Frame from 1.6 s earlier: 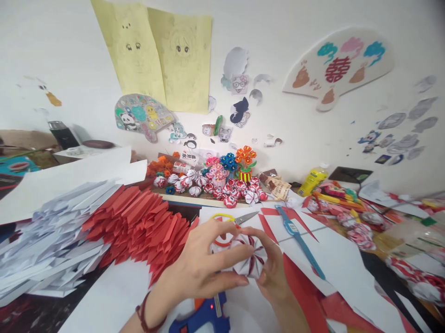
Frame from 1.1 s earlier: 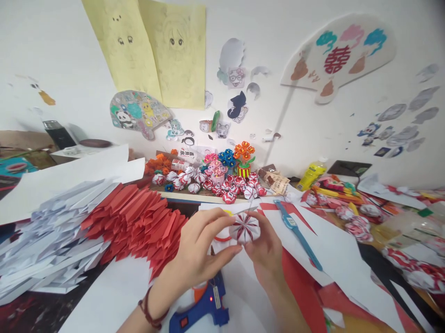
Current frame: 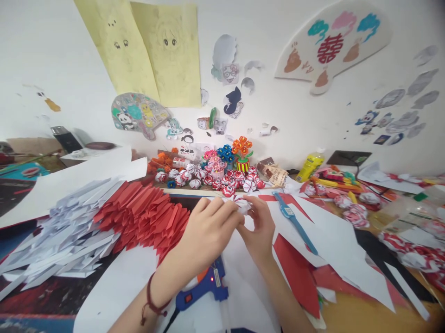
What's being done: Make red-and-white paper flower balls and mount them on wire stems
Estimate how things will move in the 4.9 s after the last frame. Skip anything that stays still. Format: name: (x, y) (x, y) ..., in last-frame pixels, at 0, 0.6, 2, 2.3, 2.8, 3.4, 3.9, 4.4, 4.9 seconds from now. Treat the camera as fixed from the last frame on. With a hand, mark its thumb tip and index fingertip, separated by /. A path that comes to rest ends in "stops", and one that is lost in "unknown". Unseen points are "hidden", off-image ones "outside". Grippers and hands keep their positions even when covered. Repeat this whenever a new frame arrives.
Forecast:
left hand: (240, 219)/(239, 221) (218, 221)/(210, 234) (174, 164)/(173, 168) (185, 168)/(182, 164) (181, 165)/(180, 169) (170, 161)/(170, 165) (154, 153)/(157, 158) (164, 160)/(162, 167) (183, 170)/(181, 167)
right hand: (235, 215)/(244, 198) (243, 213)/(254, 197) (239, 211)/(241, 199) (237, 211)/(237, 201) (233, 214)/(228, 211) (199, 188)/(205, 180) (210, 169)/(210, 179) (373, 163)/(331, 176) (257, 223)/(250, 222)

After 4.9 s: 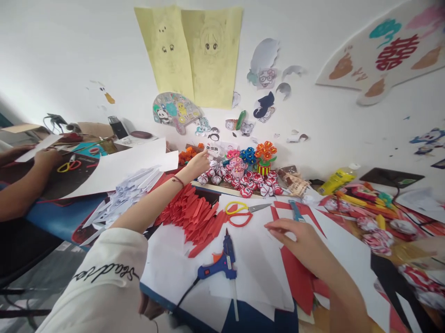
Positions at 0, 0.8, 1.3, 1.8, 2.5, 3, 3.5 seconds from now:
left hand: (210, 169)/(209, 166) (207, 171)/(224, 173) (203, 151)/(214, 148) (195, 156)/(209, 149) (208, 213)/(229, 205) (206, 221)/(217, 221) (222, 212)/(234, 216)
right hand: (271, 231)/(265, 229) (265, 212)/(264, 200) (253, 210)/(250, 200) (260, 207)/(256, 209) (274, 177)/(271, 181) (270, 180)/(266, 177) (275, 180)/(271, 178)

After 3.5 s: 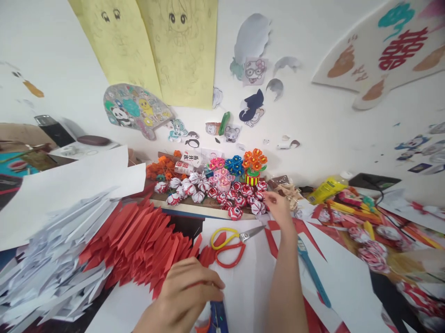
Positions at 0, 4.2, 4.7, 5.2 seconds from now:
red-and-white paper rose ball: hidden (276, 196) (302, 193) (266, 257)
right hand: (267, 197)/(262, 193) (282, 202)/(281, 178) (302, 203)/(314, 178) (266, 279)/(278, 235)

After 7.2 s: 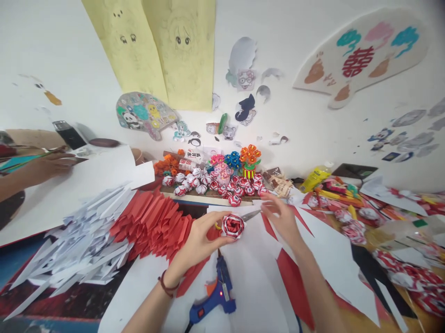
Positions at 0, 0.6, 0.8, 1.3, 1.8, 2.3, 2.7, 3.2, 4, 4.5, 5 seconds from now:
red-and-white paper rose ball: (233, 227) (230, 226) (231, 227) (232, 226) (230, 225) (229, 225) (230, 227) (221, 220) (223, 219) (225, 219) (225, 212)
red-and-white paper rose ball: hidden hidden hidden (258, 172) (255, 185) (253, 187) (245, 205) (241, 219) (247, 227) (252, 227) (255, 228)
left hand: (232, 241)/(230, 215) (232, 242)/(228, 213) (233, 244)/(229, 214) (234, 242)/(230, 213) (232, 239)/(229, 215) (230, 237)/(227, 214) (231, 239)/(229, 215) (221, 232)/(222, 211) (224, 228)/(219, 208) (226, 229)/(219, 210) (231, 221)/(222, 205)
right hand: (260, 205)/(260, 192) (252, 176)/(258, 175) (252, 176)/(258, 177) (256, 172)/(260, 168) (256, 188)/(256, 179) (252, 191)/(253, 179) (246, 195)/(243, 191) (238, 236)/(240, 203) (235, 234)/(250, 215) (238, 236)/(257, 219) (248, 240)/(254, 219)

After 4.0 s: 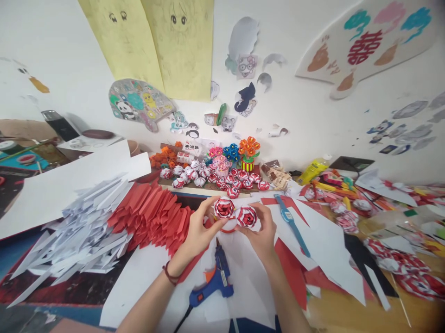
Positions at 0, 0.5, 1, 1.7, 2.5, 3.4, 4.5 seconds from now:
red-and-white paper rose ball: (247, 217) (252, 217) (254, 217) (268, 208) (285, 217) (251, 253) (247, 250)
blue hot glue gun: (218, 278) (218, 278) (218, 278) (218, 278) (218, 276) (216, 282) (214, 262)
left hand: (225, 218)/(219, 198) (226, 219)/(219, 200) (231, 212)/(222, 196) (239, 176)/(231, 174) (222, 263)/(222, 260) (212, 299)/(211, 272) (210, 272)/(218, 287)
right hand: (235, 224)/(250, 206) (238, 225)/(257, 209) (248, 230)/(254, 210) (263, 210)/(275, 199) (278, 220)/(291, 208) (249, 258)/(255, 243) (248, 257)/(251, 240)

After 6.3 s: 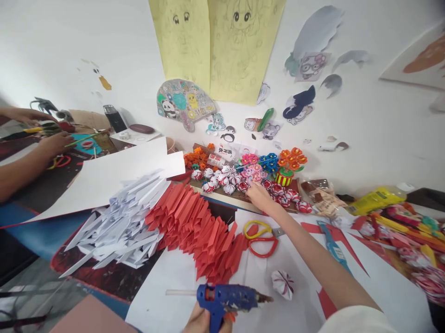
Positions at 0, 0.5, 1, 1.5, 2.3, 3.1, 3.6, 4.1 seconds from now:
blue hot glue gun: hidden (225, 297) (240, 301) (254, 306) (247, 311) stops
scissors with yellow and red handles: (268, 237) (268, 237) (268, 237) (268, 237) (272, 235) (274, 218) (273, 215) (265, 210)
thin wire stem: hidden hidden (300, 218) (318, 247) (334, 267) (345, 246) (338, 224) (319, 216)
right hand: (247, 196)/(249, 198) (260, 189)/(259, 191) (313, 212)/(308, 210) (336, 256)/(319, 245) (346, 275)/(331, 264) (371, 259)/(350, 248) (367, 238)/(346, 229) (352, 232)/(331, 221)

